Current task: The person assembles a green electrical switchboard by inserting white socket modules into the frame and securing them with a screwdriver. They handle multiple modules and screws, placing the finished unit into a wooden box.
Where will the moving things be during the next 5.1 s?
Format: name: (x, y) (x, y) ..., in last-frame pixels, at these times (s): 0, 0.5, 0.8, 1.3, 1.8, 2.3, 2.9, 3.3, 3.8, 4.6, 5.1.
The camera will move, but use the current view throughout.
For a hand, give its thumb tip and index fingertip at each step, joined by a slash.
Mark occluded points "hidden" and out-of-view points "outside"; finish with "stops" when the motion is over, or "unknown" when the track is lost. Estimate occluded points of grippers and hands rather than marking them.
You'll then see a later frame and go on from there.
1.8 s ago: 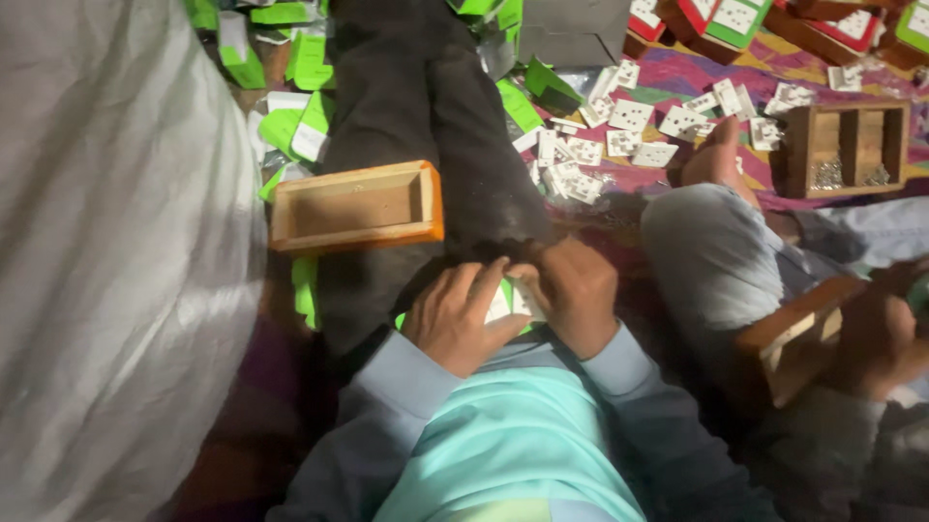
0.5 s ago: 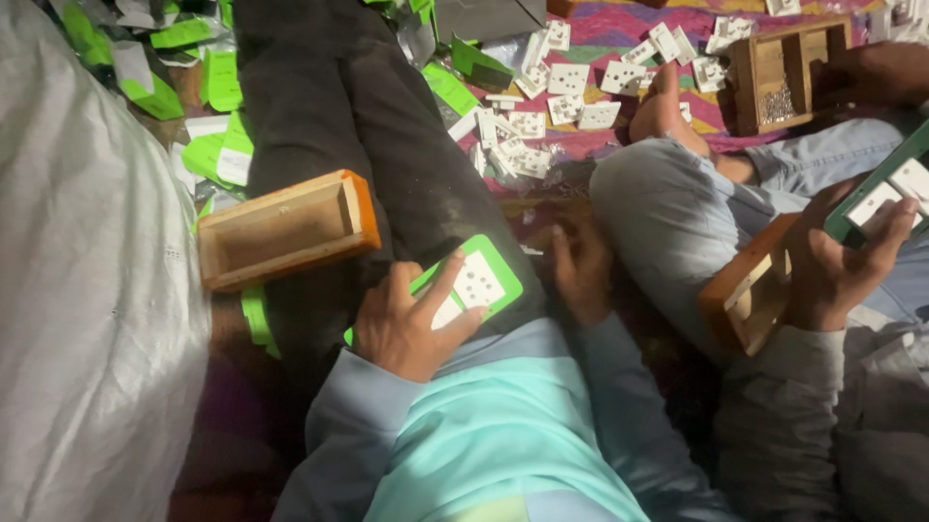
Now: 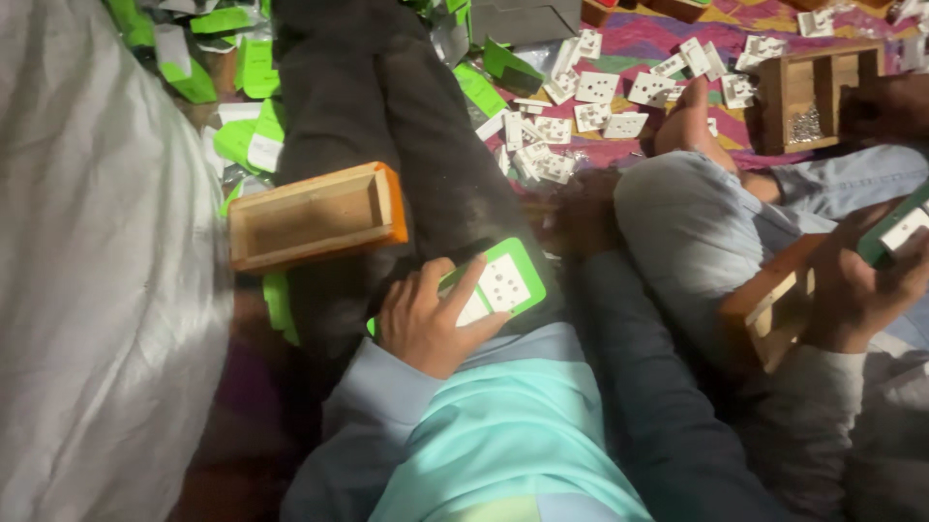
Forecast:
light green switchboard plate with white sockets: (459, 299) (457, 295) (458, 295) (458, 296) (460, 296) (463, 272) (478, 270) (480, 272) (476, 270) (472, 273) (464, 273)
left hand: (499, 314)/(480, 258) (498, 308)/(472, 261) (499, 309)/(474, 264) (501, 310)/(477, 269) (507, 330)/(497, 262) (496, 310)/(462, 239) (447, 239)/(501, 226) (454, 239)/(507, 236) (443, 232)/(498, 228) (439, 228)/(500, 229) (431, 230)/(497, 233)
right hand: (561, 186)/(573, 173) (562, 186)/(566, 179) (557, 234)/(556, 228) (511, 273)/(505, 260) (518, 257)/(522, 235) (576, 230)/(559, 224) (564, 248)/(561, 236) (518, 229)/(511, 227) (536, 247)/(517, 229) (565, 241)/(510, 194) (553, 241)/(497, 215)

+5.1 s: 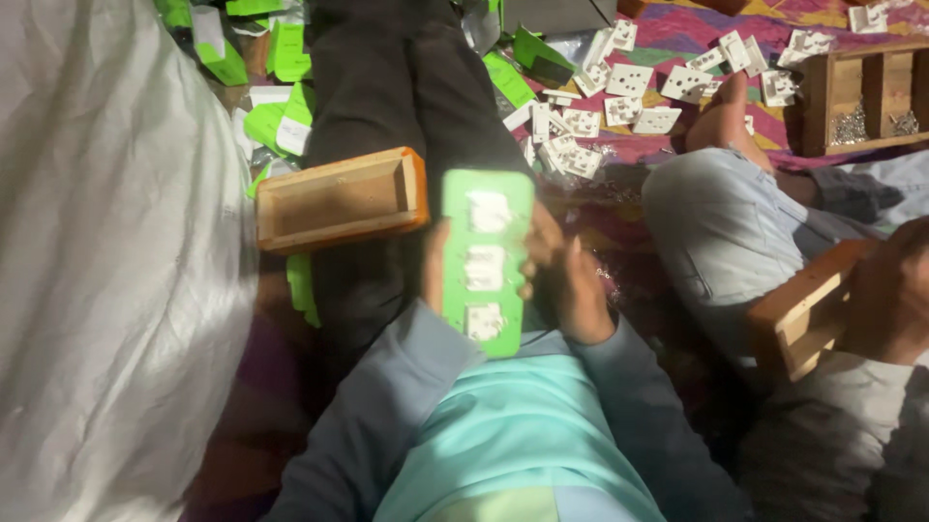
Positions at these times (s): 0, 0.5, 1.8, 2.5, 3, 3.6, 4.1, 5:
light green switchboard plate with white sockets: (485, 264) (503, 271) (481, 265) (485, 267) (490, 253) (518, 269) stops
left hand: (453, 218)/(520, 225) (549, 312)/(523, 226) (526, 272)/(503, 229) (526, 299)/(520, 233) (523, 286)/(531, 245) (515, 256)/(529, 229) (532, 267)/(543, 243) (522, 258)/(535, 232)
right hand: (578, 235)/(521, 207) (589, 183)/(603, 169) (592, 266)/(587, 257) (559, 264)/(571, 257) (599, 274)/(598, 275) (557, 248)/(562, 230) (553, 246)/(557, 231) (569, 237)/(566, 225)

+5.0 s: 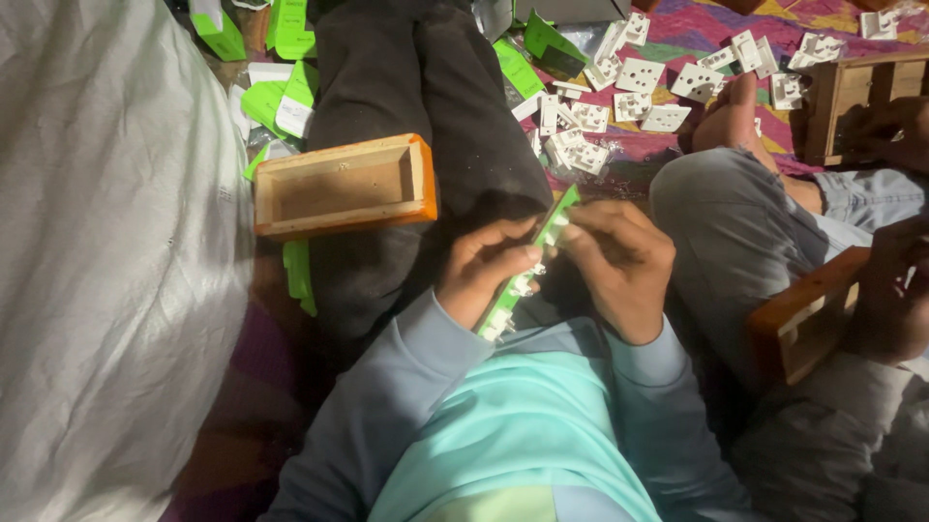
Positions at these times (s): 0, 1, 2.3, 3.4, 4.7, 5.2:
left hand: (528, 253)/(542, 227) (524, 222)/(547, 202) (527, 219)/(552, 204) (534, 219)/(552, 208) (545, 223)/(557, 209) (536, 223)/(547, 210)
right hand: (577, 233)/(575, 221) (613, 245)/(607, 235) (562, 213)/(555, 202) (570, 198)/(567, 183) (577, 200)/(567, 183) (561, 212)/(567, 172)

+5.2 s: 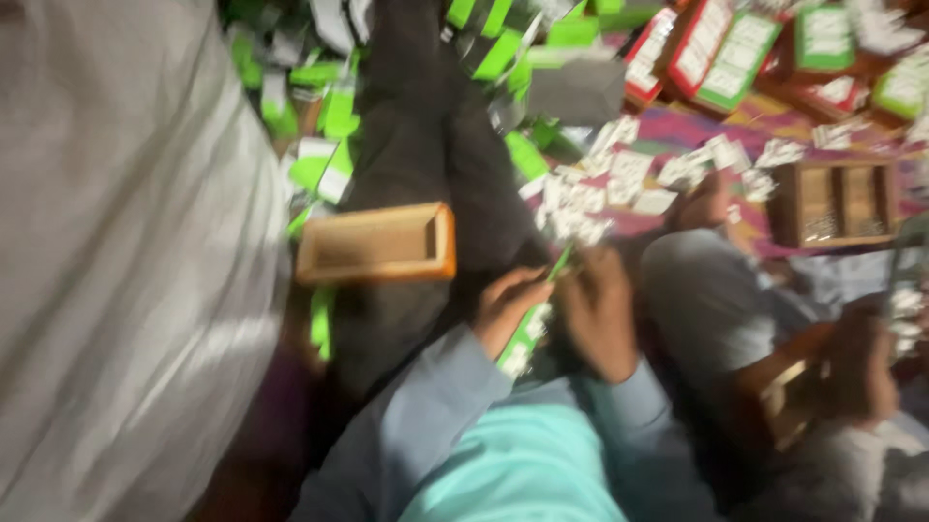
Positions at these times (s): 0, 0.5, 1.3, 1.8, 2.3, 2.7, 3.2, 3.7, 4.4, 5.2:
light green switchboard plate with white sockets: (534, 319) (521, 321) (332, 232) (356, 238) (438, 274) (432, 272) (435, 286) (447, 281) (450, 285) (430, 270)
orange wooden box: (376, 244) (376, 244) (376, 244) (390, 241) (455, 287) (449, 289) (439, 308) (451, 304) (452, 309) (437, 294)
left hand: (542, 288)/(552, 277) (544, 294)/(552, 282) (381, 276)/(394, 167) (382, 274)/(373, 194) (455, 313)/(442, 237) (468, 323)/(452, 233) (416, 318)/(387, 256) (413, 326)/(372, 261) (418, 331)/(383, 273) (378, 311)/(361, 253)
right hand: (565, 279)/(570, 245) (563, 285)/(575, 239) (567, 274)/(547, 275) (569, 272)/(551, 281) (562, 277)/(554, 278) (546, 282)/(553, 256) (515, 269)/(501, 252) (526, 259)/(508, 236) (520, 256)/(501, 243) (532, 272)/(519, 239)

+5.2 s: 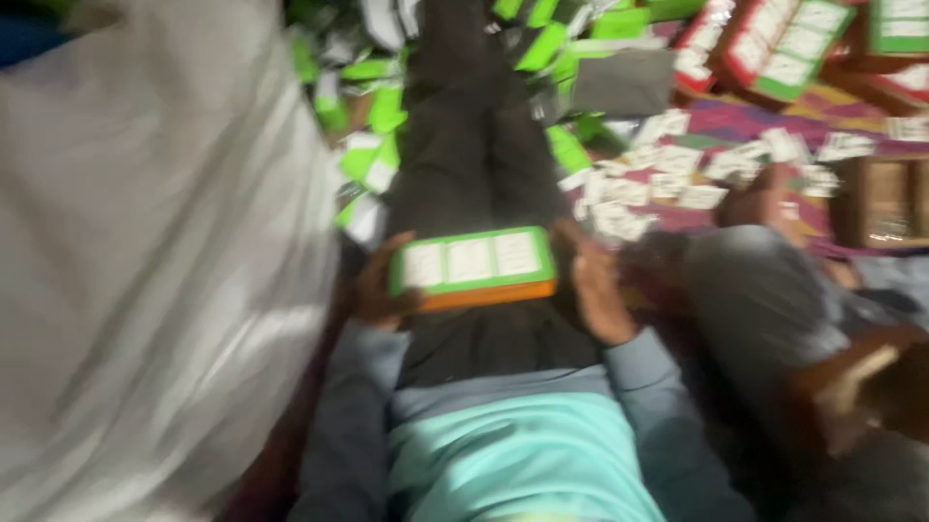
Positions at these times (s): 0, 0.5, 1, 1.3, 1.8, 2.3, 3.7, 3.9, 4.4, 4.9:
light green switchboard plate with white sockets: (470, 260) (417, 291) (538, 195) (755, 15) outside stops
orange wooden box: (476, 283) (427, 309) (563, 210) (751, 40) outside stops
left hand: (420, 296)/(405, 241) (384, 308)/(387, 236) (344, 183)/(360, 180) outside outside outside (485, 216)/(481, 213) (493, 221)/(487, 217) (465, 215)/(462, 213) (459, 212)/(454, 203)
right hand: (572, 262)/(560, 230) (495, 285)/(484, 277) (683, 151)/(650, 123) outside outside unknown

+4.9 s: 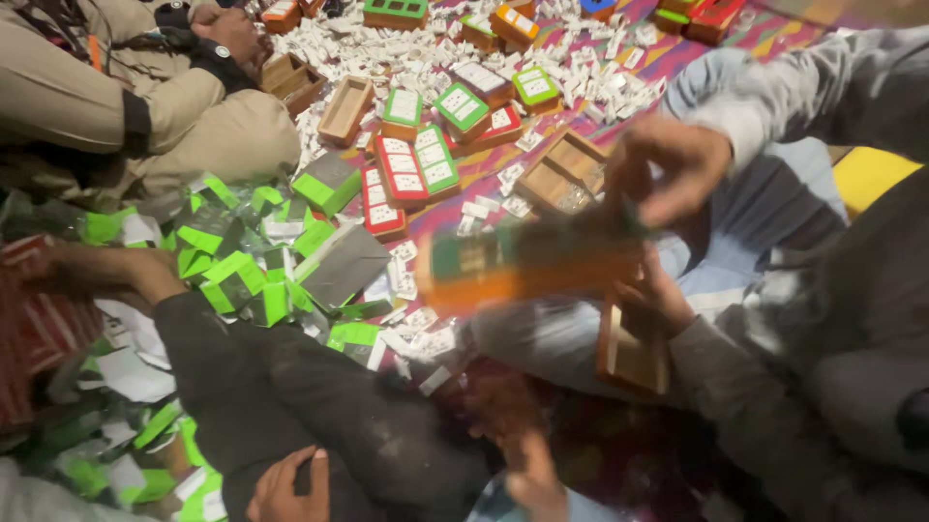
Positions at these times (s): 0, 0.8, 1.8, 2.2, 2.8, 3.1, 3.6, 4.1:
wooden box with dark green three-slot plate: (530, 261) (456, 444) (440, 487) (441, 491) (442, 489) (437, 482) (427, 477) (403, 451)
left hand: (321, 455)/(311, 452) outside/(383, 491) outside/(361, 511) outside/(360, 513) outside/(360, 512) outside/(349, 500) (347, 520)/(344, 500) outside/(330, 517)
right hand: (506, 430)/(508, 382) (467, 501)/(435, 459) (462, 414)/(450, 411) (456, 421)/(447, 418) (458, 424)/(449, 425) (448, 422)/(437, 417) (429, 424)/(422, 431) (423, 451)/(414, 402)

